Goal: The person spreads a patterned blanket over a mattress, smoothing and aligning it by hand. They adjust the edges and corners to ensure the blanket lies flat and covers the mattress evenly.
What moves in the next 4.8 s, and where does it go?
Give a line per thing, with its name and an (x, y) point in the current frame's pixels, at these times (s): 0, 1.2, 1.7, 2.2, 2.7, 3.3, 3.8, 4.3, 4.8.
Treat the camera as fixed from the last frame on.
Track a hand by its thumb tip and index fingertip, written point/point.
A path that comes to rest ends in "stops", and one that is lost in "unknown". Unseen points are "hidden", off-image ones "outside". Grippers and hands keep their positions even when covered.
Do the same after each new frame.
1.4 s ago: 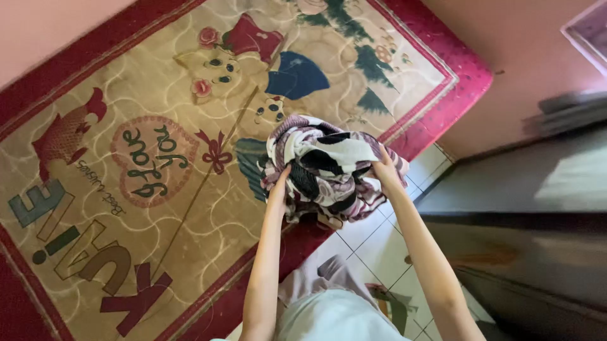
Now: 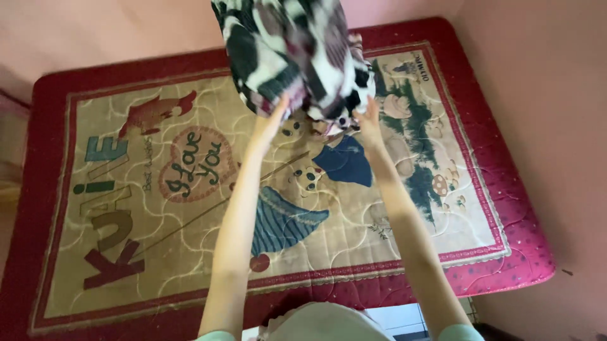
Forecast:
patterned fleece blanket: (296, 59) (304, 118) (306, 113) (308, 129) (309, 145) (297, 155) (294, 163) (282, 159) (287, 152)
left hand: (292, 92)/(287, 102) (288, 156)/(278, 135) (295, 156)/(290, 130) (292, 157)/(280, 147) (255, 200)/(250, 190) (302, 217)/(294, 190) (245, 212)/(240, 199) (220, 207)/(208, 194) (290, 200)/(290, 189)
right hand: (354, 111)/(371, 95) (328, 153)/(336, 146) (342, 138)/(336, 136) (364, 167)/(373, 150) (377, 173)/(371, 172) (300, 208)/(303, 202) (361, 206)/(361, 194) (357, 151)/(357, 144) (292, 224)/(297, 207)

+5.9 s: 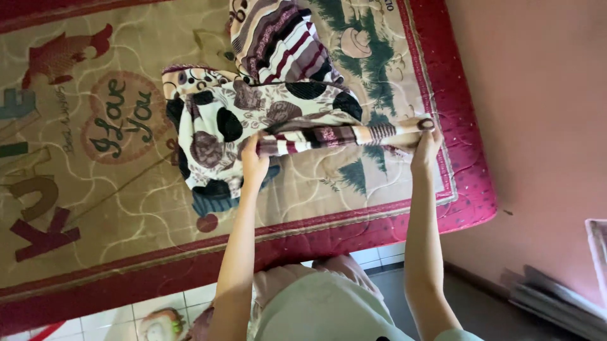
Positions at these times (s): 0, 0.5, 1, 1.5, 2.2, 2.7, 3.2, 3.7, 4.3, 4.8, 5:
patterned fleece blanket: (267, 106) (275, 117) (269, 112) (254, 109) (254, 102) (255, 98) (258, 111) (269, 113) (273, 108) (275, 106) (283, 102)
left hand: (265, 148)/(266, 134) (295, 150)/(281, 138) (311, 116)/(308, 108) (178, 129)/(157, 136) (290, 94)/(285, 83) (226, 72)/(223, 66) (165, 146)/(163, 152) (250, 137)/(227, 128) (255, 134)/(249, 127) (250, 123)/(249, 124) (243, 113)/(242, 113)
right hand: (427, 120)/(424, 116) (367, 161)/(365, 153) (351, 140)/(350, 131) (345, 135)/(341, 130) (294, 139)/(301, 118) (284, 89)/(280, 86) (447, 119)/(438, 118) (384, 128)/(410, 125) (335, 119)/(349, 102) (360, 103)/(360, 101) (408, 81)/(411, 80)

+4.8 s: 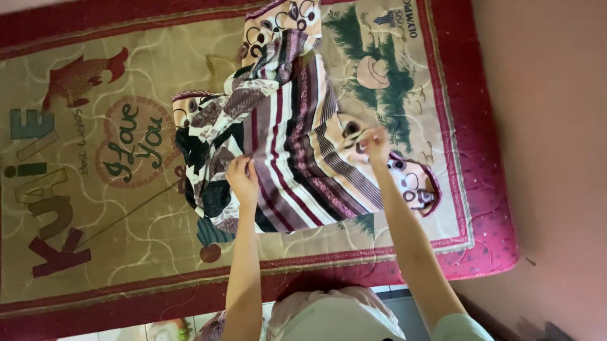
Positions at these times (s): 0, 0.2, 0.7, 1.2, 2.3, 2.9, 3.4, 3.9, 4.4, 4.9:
patterned fleece blanket: (280, 137) (287, 139) (288, 153) (284, 158) (280, 148) (268, 154) (268, 155) (279, 165) (348, 65) (319, 88)
left hand: (252, 159)/(251, 159) (244, 153)/(243, 151) (317, 211)/(315, 210) (321, 165)/(310, 150) (320, 134)/(320, 135) (294, 165)/(298, 157) (270, 172)/(263, 172) (364, 243)/(338, 248) outside (378, 156)/(373, 132)
right hand: (371, 133)/(372, 130) (424, 119)/(428, 117) (476, 226)/(477, 229) (409, 172)/(423, 165) (367, 170)/(384, 127) (376, 173)/(383, 154) (427, 190)/(428, 183) (388, 239)/(395, 246) outside (418, 134)/(431, 129)

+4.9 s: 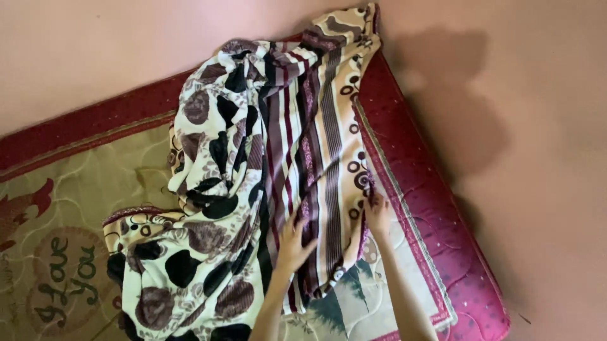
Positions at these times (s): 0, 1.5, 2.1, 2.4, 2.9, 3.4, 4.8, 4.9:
patterned fleece blanket: (247, 180) (281, 191) (296, 189) (301, 189) (312, 194) (299, 212) (289, 256) (289, 256)
left hand: (318, 242)/(307, 217) (410, 298)/(406, 280) (441, 330)/(443, 316) (443, 336)/(442, 321) outside outside outside outside
right hand: (363, 200)/(375, 191) (487, 260)/(503, 243) (487, 331)/(498, 322) (475, 330)/(478, 329) outside outside outside outside

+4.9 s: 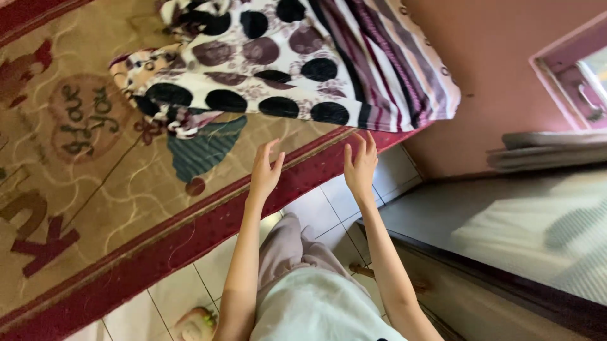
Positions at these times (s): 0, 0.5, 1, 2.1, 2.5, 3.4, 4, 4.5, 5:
patterned fleece blanket: (280, 59) (280, 59) (280, 59) (264, 61) (261, 55) (280, 89) (287, 93) (277, 84) (277, 98)
left hand: (282, 152)/(277, 140) (213, 161)/(207, 148) (124, 168)/(120, 158) (164, 118)/(161, 118) (165, 111)/(163, 111) (191, 136)/(189, 132) (190, 137)/(189, 119) (199, 156)/(203, 152) (190, 116)/(201, 127)
right hand: (347, 147)/(353, 136) (292, 148)/(297, 135) (190, 153)/(192, 138) (187, 140)/(193, 127) (177, 121)/(191, 120) (296, 147)/(291, 142) (256, 169)/(267, 167) (208, 164)/(206, 149) (232, 180)/(234, 183)

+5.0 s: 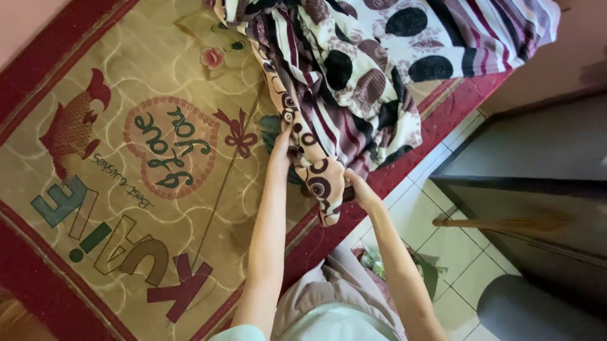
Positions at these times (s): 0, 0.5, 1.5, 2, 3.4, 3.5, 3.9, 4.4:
patterned fleece blanket: (365, 71) (371, 95) (324, 184) (278, 223) (222, 305) (212, 318) (220, 297) (204, 311)
left hand: (297, 116)/(297, 126) (307, 186)/(308, 198) (253, 261)/(255, 260) (215, 282)/(216, 277) outside outside outside outside
right hand: (341, 173)/(340, 175) (313, 204)/(312, 192) (275, 287)/(287, 254) (238, 305)/(238, 290) outside/(196, 338) outside/(188, 339) outside/(208, 334) outside

